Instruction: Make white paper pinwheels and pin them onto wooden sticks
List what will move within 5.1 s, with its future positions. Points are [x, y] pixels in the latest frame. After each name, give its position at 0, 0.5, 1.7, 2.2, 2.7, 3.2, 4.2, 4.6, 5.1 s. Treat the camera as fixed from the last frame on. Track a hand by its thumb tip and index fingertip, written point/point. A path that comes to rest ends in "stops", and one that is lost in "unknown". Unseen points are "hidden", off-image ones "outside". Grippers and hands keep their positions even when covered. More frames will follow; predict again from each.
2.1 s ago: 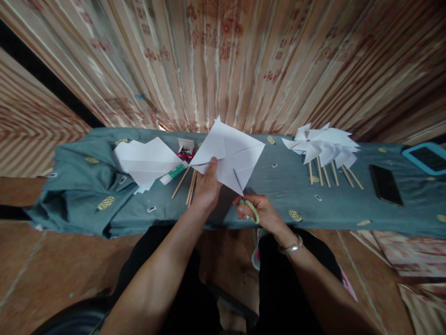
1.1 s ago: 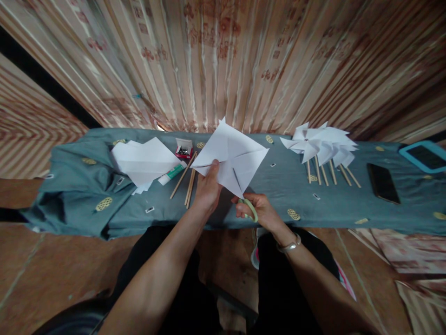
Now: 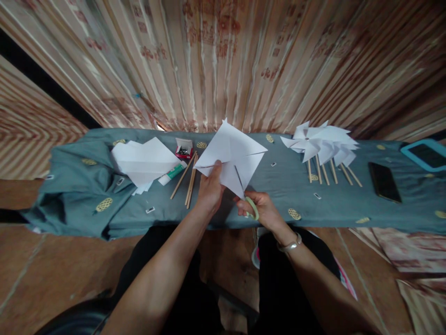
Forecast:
white paper square with diagonal slits: [231, 157] [232, 158] [238, 173] [244, 187] [239, 190] stops
green-handled scissors: [245, 196] [246, 196] [286, 185] [291, 185] stops
green and white glue stick: [174, 172] [174, 172] [174, 172] [174, 172] [174, 172] [176, 170] [247, 192] [268, 182] [271, 183]
white glue stick cap: [163, 180] [163, 180] [163, 180] [163, 180] [163, 180] [181, 184] [230, 197] [208, 188] [176, 175]
left hand: [220, 160]/[220, 155] [221, 161]/[220, 153] [227, 171]/[230, 168] [245, 180]/[244, 178] [224, 180]/[217, 163] [174, 175]/[174, 166] [236, 200]/[240, 187] [215, 190]/[211, 182] [177, 178]/[182, 169]
right hand: [233, 205]/[237, 207] [234, 205]/[237, 206] [286, 193]/[297, 184] [291, 191]/[295, 188] [247, 197]/[243, 183] [237, 199]/[236, 184] [243, 194]/[238, 187] [269, 175]/[262, 180] [271, 179]/[271, 184]

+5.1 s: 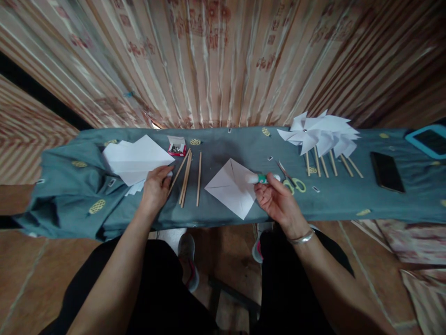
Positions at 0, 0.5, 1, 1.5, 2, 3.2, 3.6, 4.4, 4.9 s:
green and white glue stick: [263, 179] [264, 176] [258, 173] [248, 179] [246, 184] [246, 196] [245, 195] [249, 179] [246, 179]
left hand: [170, 177]/[175, 168] [186, 178]/[193, 169] [240, 207]/[241, 193] [240, 209]/[242, 195] [240, 208]/[243, 194] [242, 208]/[240, 196] [242, 209]/[239, 198] [242, 210]/[243, 196] [241, 210]/[243, 196]
right hand: [265, 174]/[266, 180] [266, 174]/[266, 177] [254, 171]/[254, 173] [244, 183]/[246, 175] [241, 189]/[241, 179] [244, 199]/[234, 189] [242, 199]/[233, 189] [246, 180]/[249, 177] [244, 184]/[247, 175]

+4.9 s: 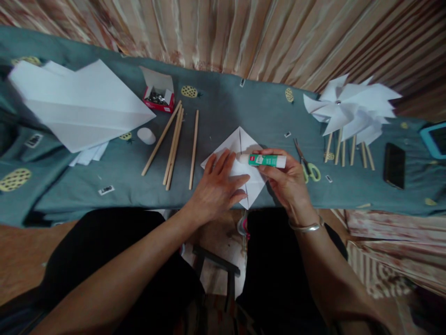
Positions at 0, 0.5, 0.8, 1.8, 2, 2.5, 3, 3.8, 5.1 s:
green and white glue stick: [264, 160] [256, 165] [254, 150] [254, 157] [258, 155] [294, 142] [292, 150] [268, 156] [283, 156]
left hand: [243, 196]/[248, 179] [244, 195]/[248, 178] [243, 195]/[249, 179] [244, 196]/[247, 179] [243, 196]/[248, 179] [245, 195]/[248, 174] [148, 138]/[140, 113] [205, 171]/[213, 159] [146, 139]/[147, 127]
right hand: [256, 166]/[263, 154] [247, 172]/[246, 159] [244, 160]/[244, 153] [246, 167]/[245, 163] [248, 165]/[250, 160] [288, 144]/[290, 145] [292, 153]/[294, 150] [257, 160]/[262, 162] [291, 157]/[286, 159]

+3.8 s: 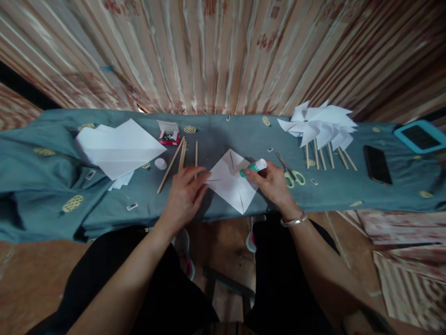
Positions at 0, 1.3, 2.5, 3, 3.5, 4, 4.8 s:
green and white glue stick: [253, 168] [261, 167] [257, 180] [255, 183] [248, 186] [231, 192] [151, 173]
white glue stick cap: [160, 164] [158, 163] [234, 175] [236, 180] [230, 186] [213, 194] [137, 183]
left hand: [205, 184]/[211, 175] [162, 167]/[162, 158] [235, 183]/[232, 169] [236, 188]/[233, 175] [231, 193]/[228, 180] [223, 202]/[217, 189] [145, 185]/[138, 180]
right hand: [244, 172]/[251, 174] [265, 167]/[265, 168] [263, 180]/[256, 176] [259, 183]/[253, 179] [249, 185]/[246, 182] [230, 192]/[226, 185] [256, 189]/[252, 184]

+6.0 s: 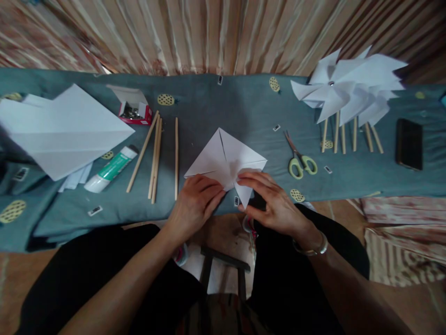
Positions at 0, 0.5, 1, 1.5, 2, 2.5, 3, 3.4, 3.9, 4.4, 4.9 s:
white paper square with diagonal slits: [226, 166] [226, 163] [229, 164] [229, 164] [229, 164] [228, 163] [228, 163] [227, 163] [226, 162] [229, 166] [234, 171]
left hand: [224, 193]/[225, 193] [222, 182]/[221, 186] [227, 181]/[226, 186] [227, 188]/[227, 181] [224, 186]/[226, 184] [223, 182]/[226, 182] [223, 183]/[225, 182] [222, 183]/[224, 183] [222, 184]/[225, 184] [224, 190]/[224, 186] [217, 187]/[223, 182]
right hand: [240, 205]/[234, 185] [235, 205]/[231, 183] [236, 184]/[233, 183] [233, 182]/[233, 185] [232, 181]/[234, 183] [231, 178]/[234, 181] [231, 178]/[234, 181] [231, 177]/[232, 177] [233, 180]/[221, 171] [251, 170]/[235, 158] [260, 164]/[259, 152]

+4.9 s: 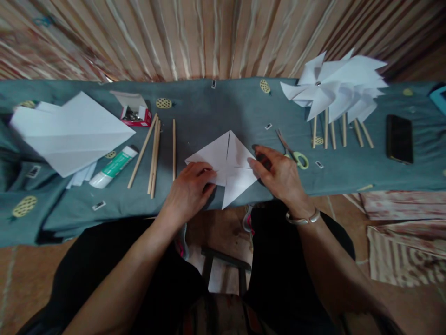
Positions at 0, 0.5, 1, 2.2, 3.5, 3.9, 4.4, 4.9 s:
left hand: [212, 183]/[217, 178] [228, 194]/[229, 186] [231, 200]/[231, 198] [229, 202]/[228, 201] [230, 200]/[236, 193] [229, 201]/[236, 194] stops
right hand: [252, 160]/[252, 149] [258, 177]/[260, 169] [267, 183]/[257, 175] [239, 178]/[238, 179] [239, 178]/[237, 179] [239, 178]/[237, 179] [238, 178]/[229, 174] [236, 188]/[224, 176]

